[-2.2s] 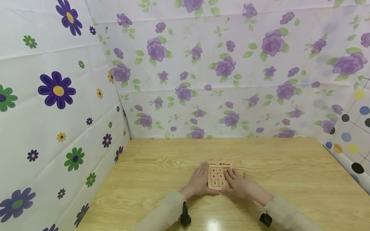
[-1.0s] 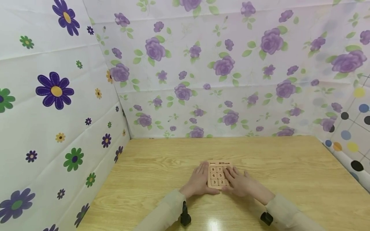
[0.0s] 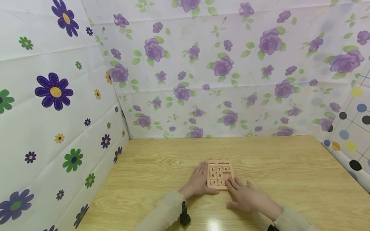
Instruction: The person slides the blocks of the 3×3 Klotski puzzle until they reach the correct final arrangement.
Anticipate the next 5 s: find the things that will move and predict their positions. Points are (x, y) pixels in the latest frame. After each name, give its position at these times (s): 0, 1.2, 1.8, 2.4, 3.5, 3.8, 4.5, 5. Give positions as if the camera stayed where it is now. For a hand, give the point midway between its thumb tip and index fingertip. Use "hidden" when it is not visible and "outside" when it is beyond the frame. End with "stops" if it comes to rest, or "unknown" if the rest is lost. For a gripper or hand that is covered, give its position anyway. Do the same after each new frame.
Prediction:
right hand: (222, 190) (221, 185) (221, 182) (221, 181) unknown

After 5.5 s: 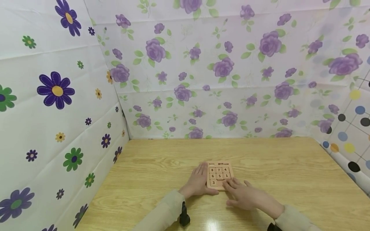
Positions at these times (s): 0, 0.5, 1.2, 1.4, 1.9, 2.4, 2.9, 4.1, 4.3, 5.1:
right hand: (221, 190) (214, 191) unknown

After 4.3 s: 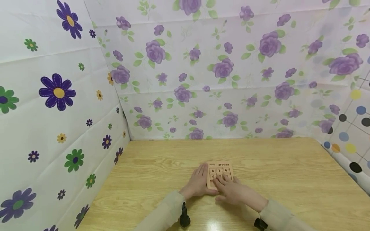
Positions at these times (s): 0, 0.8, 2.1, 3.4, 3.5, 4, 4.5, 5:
right hand: (211, 187) (209, 186) (211, 193) (210, 184) (209, 184) (207, 178) (207, 179) (207, 182)

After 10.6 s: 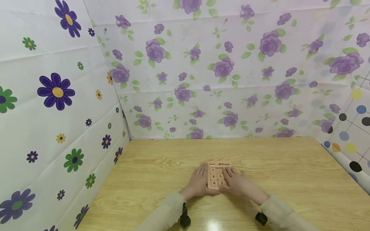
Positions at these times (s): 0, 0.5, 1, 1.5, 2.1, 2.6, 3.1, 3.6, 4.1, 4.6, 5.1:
right hand: (218, 176) (219, 176) (217, 177) (213, 176) (214, 178) (220, 181) (221, 183) (221, 182) (220, 179) (220, 178) unknown

